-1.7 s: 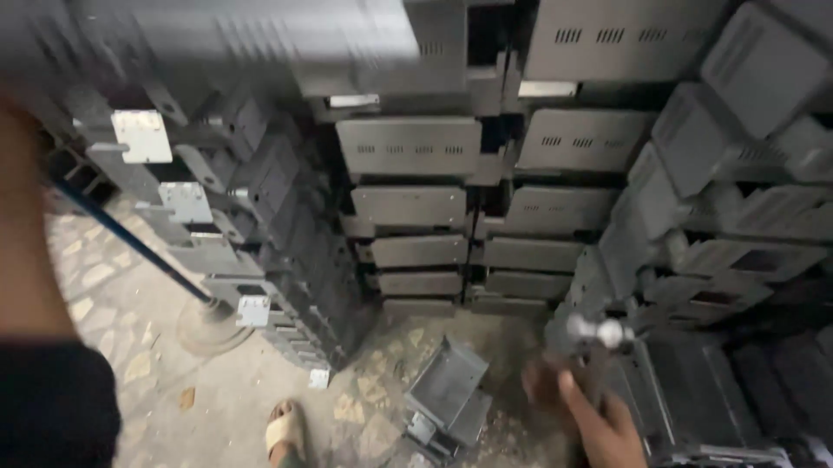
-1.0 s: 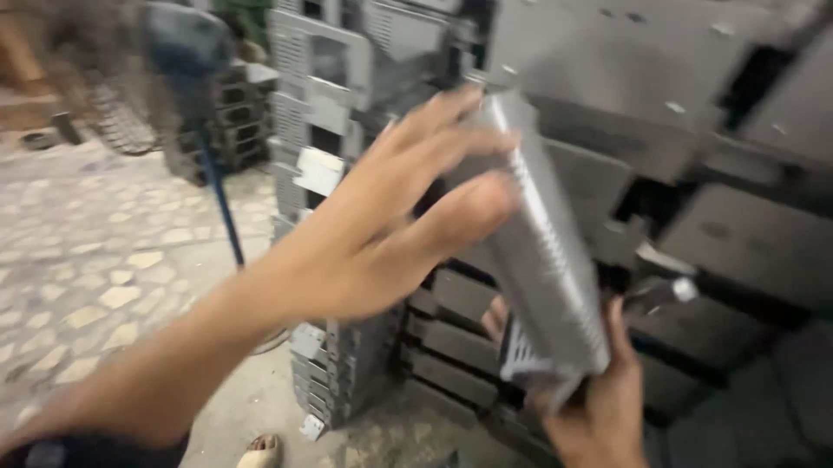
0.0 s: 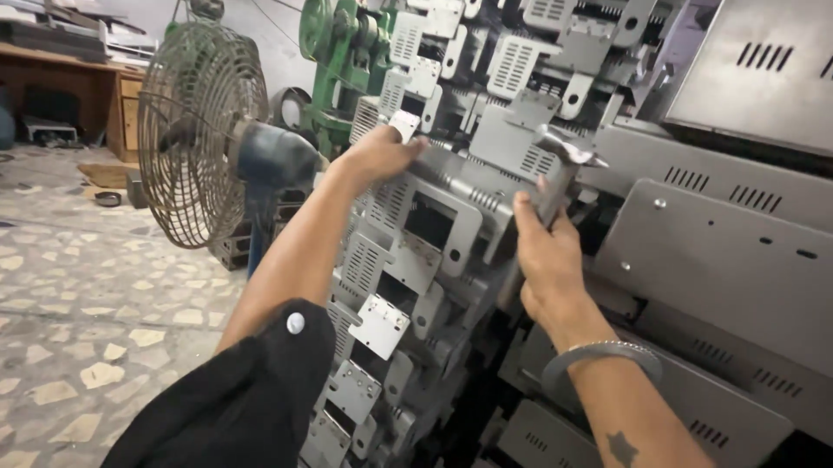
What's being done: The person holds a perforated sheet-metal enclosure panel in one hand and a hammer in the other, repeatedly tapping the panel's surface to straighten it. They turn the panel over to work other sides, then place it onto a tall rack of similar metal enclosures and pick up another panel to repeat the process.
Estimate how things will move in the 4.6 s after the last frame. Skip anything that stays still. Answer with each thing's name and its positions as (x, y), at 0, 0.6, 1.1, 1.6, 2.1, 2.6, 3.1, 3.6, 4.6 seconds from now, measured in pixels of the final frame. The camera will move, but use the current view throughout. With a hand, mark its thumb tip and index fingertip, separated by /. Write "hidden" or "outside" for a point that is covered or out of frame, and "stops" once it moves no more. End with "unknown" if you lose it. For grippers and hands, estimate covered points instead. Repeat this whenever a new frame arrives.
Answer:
steel hammer with dark handle: (557, 182) outside outside outside outside outside outside outside outside
left hand: (427, 144)/(406, 144) outside unknown
right hand: (516, 188)/(541, 187) outside outside outside outside outside outside outside outside

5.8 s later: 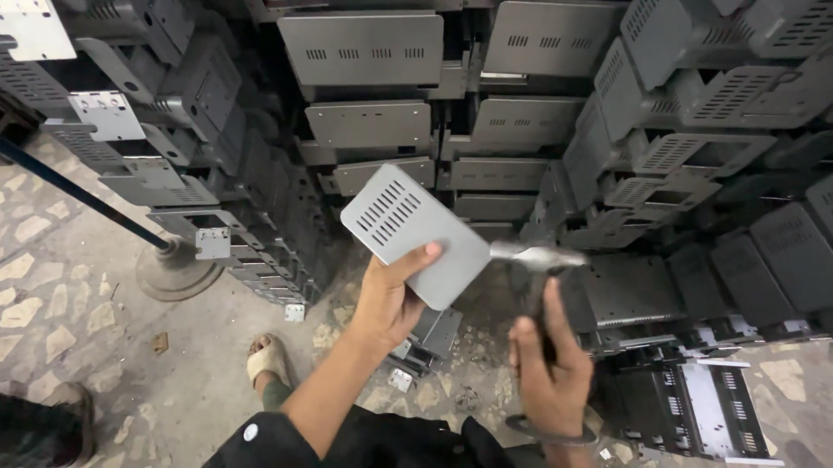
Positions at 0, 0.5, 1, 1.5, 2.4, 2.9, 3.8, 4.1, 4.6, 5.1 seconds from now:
steel hammer with dark handle: (540, 286) (564, 284) (544, 286) (598, 269) (590, 252) (588, 261) (589, 309) (528, 384) (617, 321) (542, 364)
grey perforated metal enclosure: (415, 237) (419, 282) (427, 316) (433, 316) (438, 310) (443, 318) (449, 323) (431, 368) (534, 279) (443, 294)
left hand: (428, 254)/(421, 225) (413, 258)/(403, 247) (423, 293)/(431, 288) (428, 291)/(437, 281) (431, 283)/(441, 275) (440, 293)/(447, 283) (445, 358)/(437, 341) (444, 376)/(445, 357) (352, 268)/(375, 274) (410, 253)/(425, 255)
right hand: (527, 331)/(560, 282) (561, 326)/(574, 278) (552, 327)/(562, 269) (569, 322)/(597, 268) (583, 299)/(606, 241) (574, 315)/(584, 253) (545, 335)/(553, 327) (480, 412)/(469, 394) (562, 339)/(582, 308) (546, 332)/(533, 334)

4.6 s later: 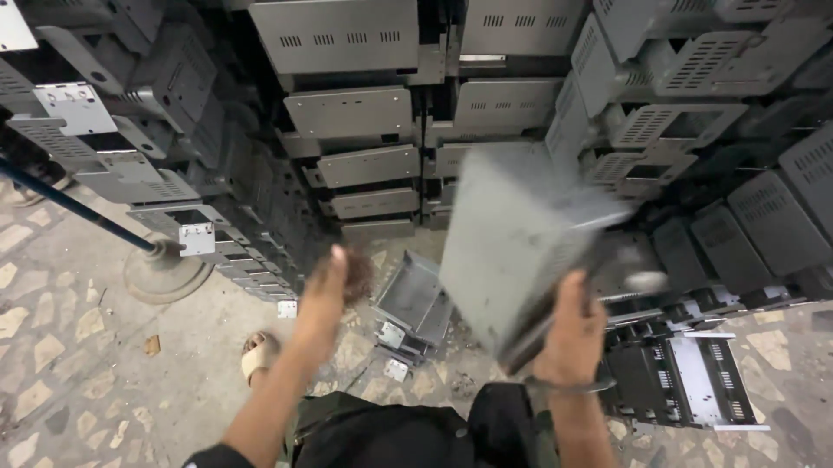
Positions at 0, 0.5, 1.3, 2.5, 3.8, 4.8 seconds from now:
steel hammer with dark handle: (601, 289) (533, 338) (538, 309) (541, 316) (610, 180) (549, 252)
grey perforated metal enclosure: (521, 254) (432, 268) (403, 258) (428, 242) (439, 261) (449, 272)
left hand: (342, 250)/(366, 258) (398, 228)/(413, 233) (362, 216)/(378, 221) (387, 200)/(407, 208) (447, 212)/(441, 218) (460, 226)/(451, 234)
right hand: (550, 310)/(567, 279) (535, 307)/(523, 310) (511, 309)/(506, 318) (525, 318)/(528, 307) (558, 198)/(556, 213) (526, 252)/(535, 281)

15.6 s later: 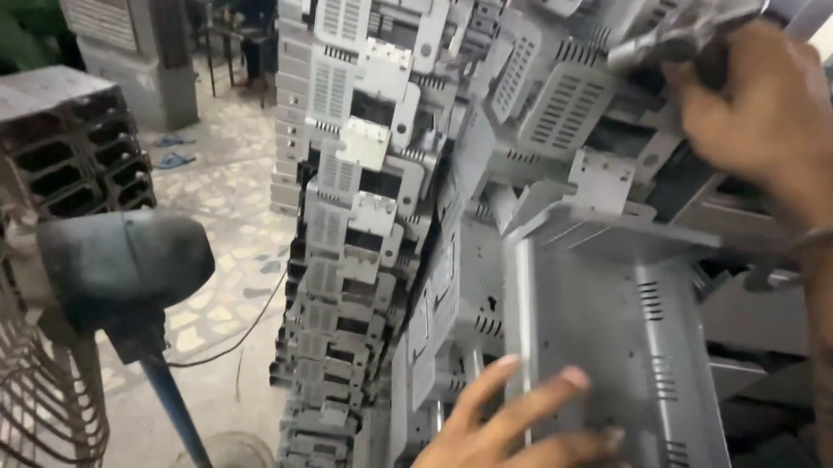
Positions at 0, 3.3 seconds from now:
left hand: (587, 449)/(598, 438) (664, 398)/(638, 369)
right hand: (677, 82)/(699, 84) outside

